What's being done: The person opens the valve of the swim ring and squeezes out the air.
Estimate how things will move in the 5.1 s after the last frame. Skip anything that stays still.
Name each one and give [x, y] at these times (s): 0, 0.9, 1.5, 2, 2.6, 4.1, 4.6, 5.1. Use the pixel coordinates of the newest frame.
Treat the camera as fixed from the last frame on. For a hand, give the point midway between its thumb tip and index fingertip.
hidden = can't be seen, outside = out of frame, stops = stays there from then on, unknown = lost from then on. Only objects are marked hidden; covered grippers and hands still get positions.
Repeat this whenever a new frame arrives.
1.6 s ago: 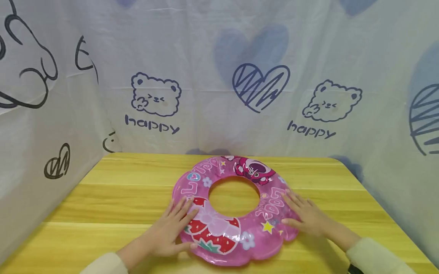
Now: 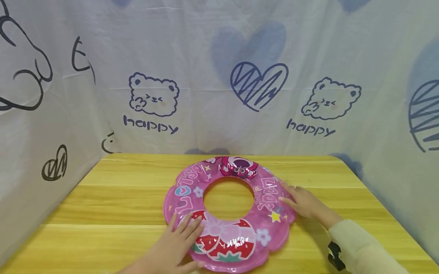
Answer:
left hand: [204, 237] [213, 219] [216, 223] [217, 225] [216, 226] [217, 229] unknown
right hand: [275, 187] [273, 201] [271, 204] [272, 203] [276, 201] [276, 203] [274, 206] [278, 202]

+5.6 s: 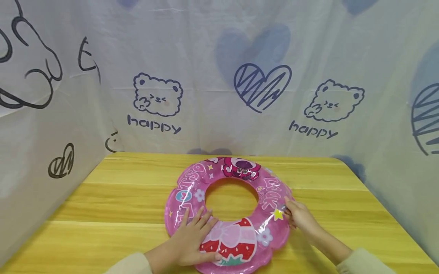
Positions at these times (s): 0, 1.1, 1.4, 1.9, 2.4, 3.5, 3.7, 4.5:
left hand: [218, 230] [215, 230] [214, 230] [213, 228] [215, 228] [229, 224] [235, 226] unknown
right hand: [282, 201] [280, 204] [278, 204] [280, 205] [283, 207] [268, 218] stops

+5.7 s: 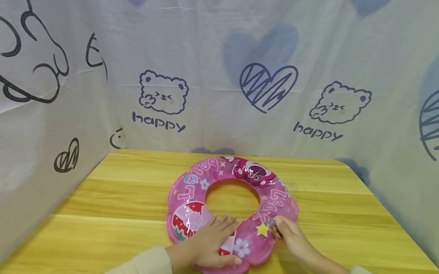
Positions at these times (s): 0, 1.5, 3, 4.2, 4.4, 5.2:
pink inflatable swim ring: [233, 214] [234, 212] [239, 214] [240, 215] [242, 214] [237, 212]
left hand: [239, 234] [256, 228] [254, 235] [248, 238] [247, 239] [236, 230]
right hand: [271, 221] [266, 224] [264, 237] [257, 247] [257, 249] [264, 232]

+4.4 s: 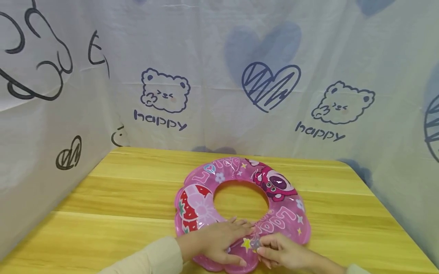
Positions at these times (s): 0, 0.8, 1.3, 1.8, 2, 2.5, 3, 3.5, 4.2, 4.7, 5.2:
pink inflatable swim ring: [242, 214] [238, 212] [233, 210] stops
left hand: [247, 238] [236, 229] [221, 224] [219, 223] [219, 223] [219, 226] stops
right hand: [258, 249] [265, 232] [257, 218] [254, 221] [253, 223] [253, 226] [253, 227] [252, 229] stops

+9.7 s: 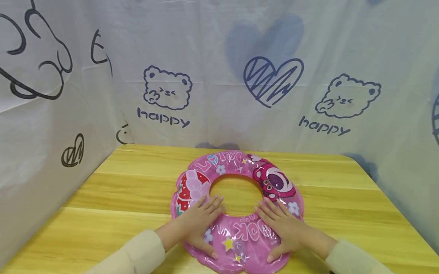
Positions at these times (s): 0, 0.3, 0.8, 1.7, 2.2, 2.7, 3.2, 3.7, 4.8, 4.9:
left hand: [220, 225] [222, 222] [229, 226] unknown
right hand: [257, 228] [255, 229] [244, 229] [241, 233] [240, 234] [240, 234] [240, 235] [242, 232] [243, 208] [237, 214]

